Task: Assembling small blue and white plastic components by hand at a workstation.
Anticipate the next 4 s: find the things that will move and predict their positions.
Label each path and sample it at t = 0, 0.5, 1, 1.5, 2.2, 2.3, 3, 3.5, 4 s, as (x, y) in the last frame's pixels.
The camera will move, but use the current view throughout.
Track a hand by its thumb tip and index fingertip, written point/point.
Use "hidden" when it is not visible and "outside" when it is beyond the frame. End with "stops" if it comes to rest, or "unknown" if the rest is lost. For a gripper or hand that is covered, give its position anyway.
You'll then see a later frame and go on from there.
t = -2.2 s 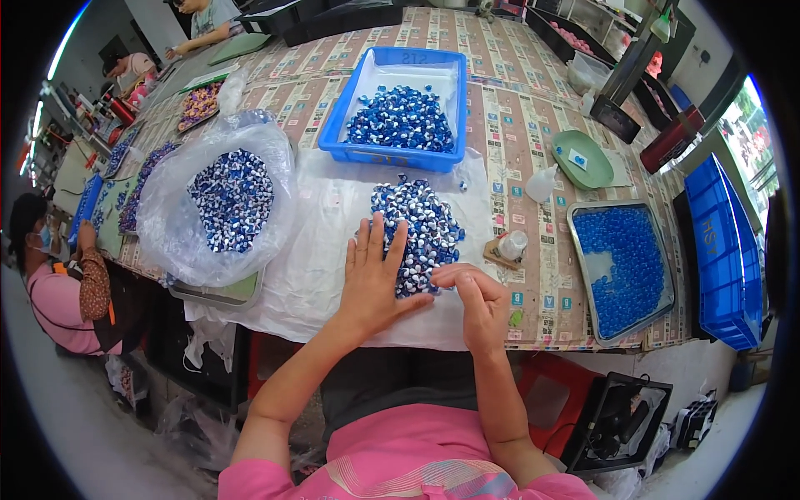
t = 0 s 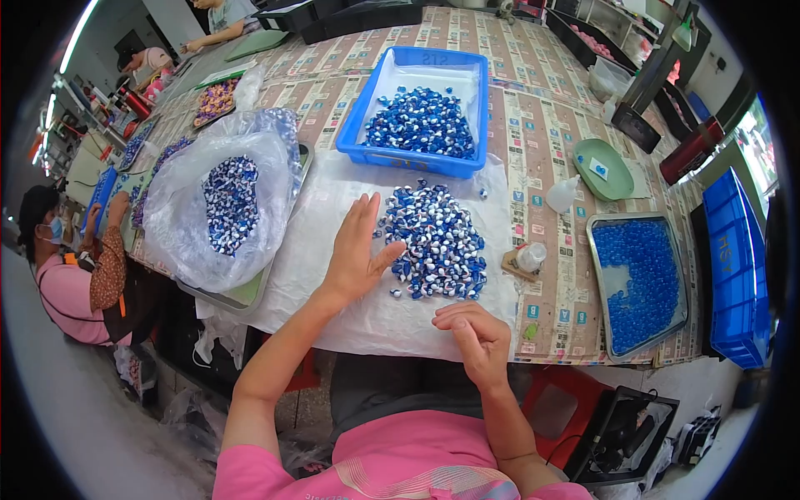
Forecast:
pile of blue and white plastic parts: (434, 241) (456, 252) (453, 266) stops
blue and white plastic base: hidden hidden hidden hidden hidden hidden (500, 355) (512, 376) (509, 385)
left hand: (401, 247)/(380, 201) (472, 219)/(467, 193) (527, 229)/(542, 217) (542, 231)/(546, 233) (565, 246)/(566, 243) (564, 250)/(562, 248) (499, 345)/(498, 341) (511, 377)/(511, 365) (510, 382)/(511, 374)
right hand: (458, 322)/(443, 328) (536, 329)/(523, 334) (624, 343)/(615, 343) (676, 348)/(683, 331) (669, 337)/(673, 328) (677, 335)/(684, 324) (670, 321)/(674, 309) (666, 325)/(673, 312) (673, 331)/(665, 324)

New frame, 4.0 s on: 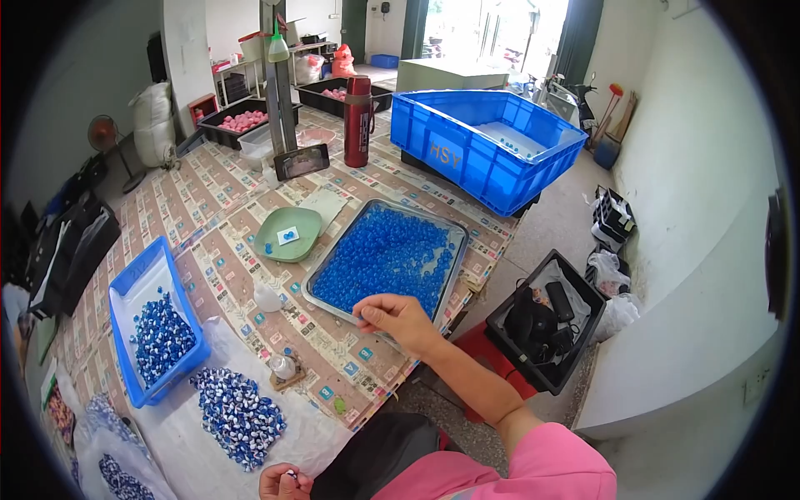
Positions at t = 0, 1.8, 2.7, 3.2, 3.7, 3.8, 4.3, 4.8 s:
blue and white plastic base: (292, 474) (262, 447) (260, 441) (254, 443) (271, 448) (280, 444) (285, 442) (266, 436)
translucent blue plastic cap: hidden (274, 408) (269, 409) (239, 380) (250, 382) (265, 380) (289, 376) (255, 370)
left hand: (289, 472)/(286, 466) (259, 450)/(258, 442) (257, 448)/(255, 435) (251, 451)/(249, 437) (268, 455)/(261, 442) (279, 451)/(273, 436) (280, 447)/(275, 428) (261, 442)/(257, 431)
right hand: (361, 310)/(353, 311) (276, 415)/(268, 404) (275, 411)/(268, 402) (245, 382)/(238, 376) (253, 388)/(244, 383) (270, 382)/(262, 378) (294, 381)/(285, 376) (261, 373)/(252, 366)

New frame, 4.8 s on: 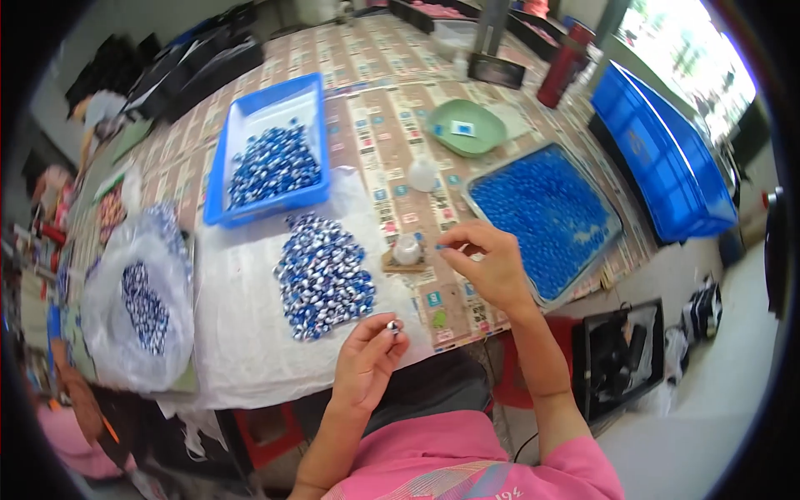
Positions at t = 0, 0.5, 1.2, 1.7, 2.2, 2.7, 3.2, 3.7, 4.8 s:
blue and white plastic base: (394, 327) (408, 319) (410, 316) (412, 321) (420, 328) (413, 326) (413, 332) (367, 360) (234, 315)
translucent blue plastic cap: (440, 246) (417, 234) (419, 301) (414, 319) (422, 326) (415, 323) (414, 329) (368, 358) (234, 314)
left hand: (382, 332)/(384, 316) (371, 332)/(375, 317) (366, 330)/(373, 313) (372, 332)/(377, 315) (378, 336)/(383, 325) (368, 336)/(376, 327) (367, 336)/(378, 332) (371, 361)/(377, 356) (292, 337)/(284, 319)
right hand: (444, 254)/(440, 240) (398, 244)/(391, 233) (396, 313)/(391, 304) (397, 328)/(388, 320) (402, 337)/(397, 331) (399, 331)/(391, 315) (395, 343)/(388, 330) (413, 375)/(403, 361) (563, 227)/(568, 224)

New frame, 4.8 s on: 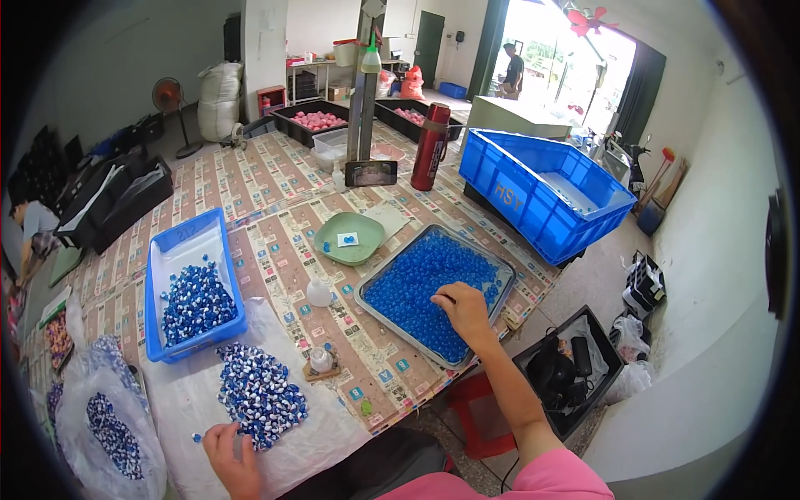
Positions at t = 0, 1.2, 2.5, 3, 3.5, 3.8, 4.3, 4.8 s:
blue and white plastic base: hidden (241, 453) (278, 442) (305, 427) (299, 425) (298, 427) (293, 430) (291, 428)
translucent blue plastic cap: hidden hidden (328, 391) (326, 395) (321, 393) (316, 376) (293, 362) (286, 363)
left hand: (244, 443)/(233, 430) (249, 457)/(240, 446) (281, 445)/(276, 439) (308, 434)/(301, 422) (300, 430)/(297, 417) (295, 431)/(296, 420) stops
right hand: (434, 300)/(439, 296) (337, 399)/(327, 389) (332, 393)/(323, 383) (332, 400)/(321, 390) (328, 398)/(321, 389) (323, 381)/(316, 372) (297, 364)/(288, 356) (293, 365)/(284, 358)

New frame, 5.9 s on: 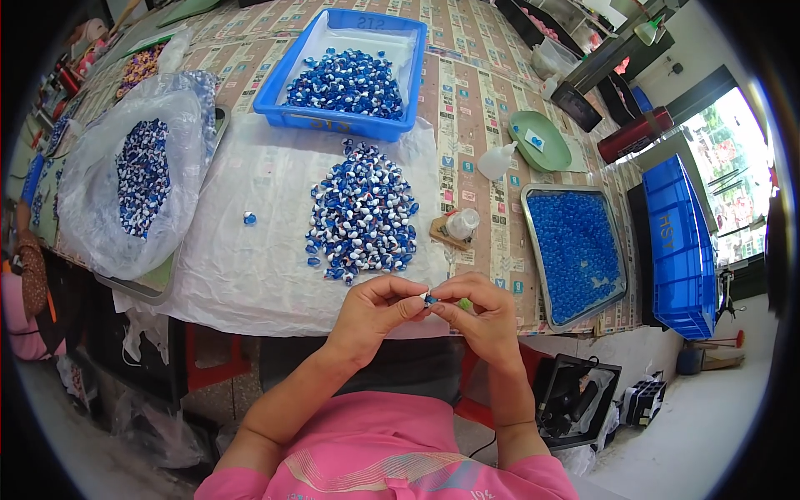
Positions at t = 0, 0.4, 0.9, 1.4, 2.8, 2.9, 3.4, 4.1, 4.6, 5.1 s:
blue and white plastic base: (426, 299) (427, 305) (426, 302) (267, 243) (248, 233) stops
translucent blue plastic cap: (431, 300) (430, 306) (426, 299) (270, 243) (248, 233) stops
blue and white plastic base: hidden hidden hidden hidden (318, 274) (362, 283) (436, 297) (429, 297) (425, 292) (432, 297)
translucent blue plastic cap: hidden hidden hidden hidden (501, 275) (500, 275) (494, 274) (484, 223) (455, 260) (437, 296)
left hand: (417, 299)/(423, 290) (419, 303)/(425, 295) (412, 301)/(418, 293) (257, 248)/(254, 238) (324, 277)/(325, 264) (352, 288)/(352, 276) (421, 297)/(430, 288) (418, 295)/(428, 285) (413, 290)/(425, 280) (418, 293)/(430, 285)
right hand: (437, 309)/(436, 293) (439, 313)/(437, 302) (437, 310)/(436, 295) (595, 271)/(600, 256) (495, 284)/(503, 264) (493, 286)/(497, 264) (491, 281)/(493, 266) (487, 225)/(487, 213) (467, 268)/(467, 260) (448, 304)/(445, 294)

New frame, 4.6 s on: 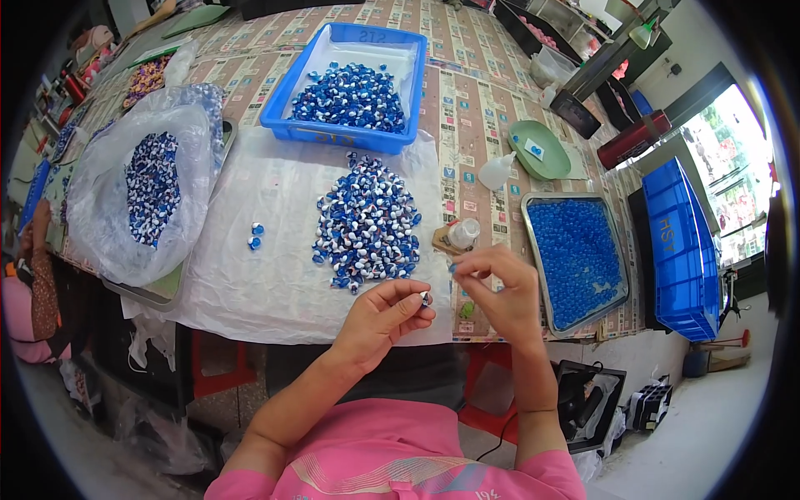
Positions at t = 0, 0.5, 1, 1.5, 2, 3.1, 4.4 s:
blue and white plastic base: (425, 299) (432, 303) (441, 310) (296, 263) (300, 272) (256, 255) (256, 255)
translucent blue plastic cap: (452, 267) (436, 302) (443, 309) (304, 264) hidden (256, 253) (256, 253)
blue and white plastic base: hidden hidden hidden hidden hidden (358, 293) (402, 314)
translucent blue plastic cap: hidden hidden hidden hidden hidden (474, 266) (439, 288)
left hand: (414, 298)/(426, 288) (419, 300)/(430, 292) (427, 306)/(437, 303) (290, 266)/(291, 259) (302, 276)/(303, 260) (354, 302)/(353, 288) (394, 318)/(405, 302)
right hand: (465, 276)/(465, 268) (447, 310)/(444, 301) (456, 316)/(452, 312) (574, 266)/(575, 252) (563, 265)/(566, 252) (477, 275)/(476, 263) (455, 295)/(452, 283)

